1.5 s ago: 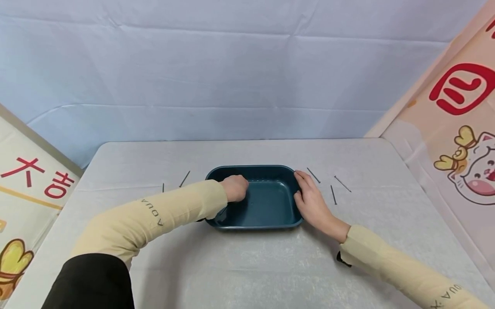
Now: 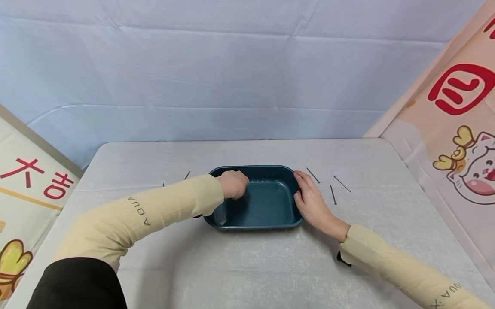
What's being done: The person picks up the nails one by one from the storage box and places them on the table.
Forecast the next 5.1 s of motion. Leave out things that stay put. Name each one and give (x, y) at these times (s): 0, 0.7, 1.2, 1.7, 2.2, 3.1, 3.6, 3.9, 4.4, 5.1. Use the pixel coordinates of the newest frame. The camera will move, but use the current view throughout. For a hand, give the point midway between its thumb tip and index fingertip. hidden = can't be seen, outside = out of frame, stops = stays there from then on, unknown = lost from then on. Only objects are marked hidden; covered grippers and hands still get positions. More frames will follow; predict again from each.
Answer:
dark metal nail: hidden hidden hidden hidden hidden hidden hidden (218, 166) (206, 169) (189, 177)
left hand: (246, 191) (245, 192) (243, 190) (244, 186) (242, 182) (245, 180) (236, 173) (226, 168) (215, 165) (196, 168)

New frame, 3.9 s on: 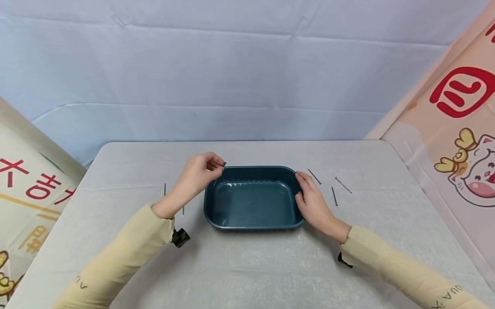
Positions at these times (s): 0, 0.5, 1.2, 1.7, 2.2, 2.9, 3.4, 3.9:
dark metal nail: (220, 166) (209, 169) (192, 177) (180, 181) (165, 190) (154, 200) (150, 206) (152, 214)
left hand: (229, 168) (218, 165) (199, 168) (184, 174) (168, 181) (157, 192) (156, 200) (156, 208)

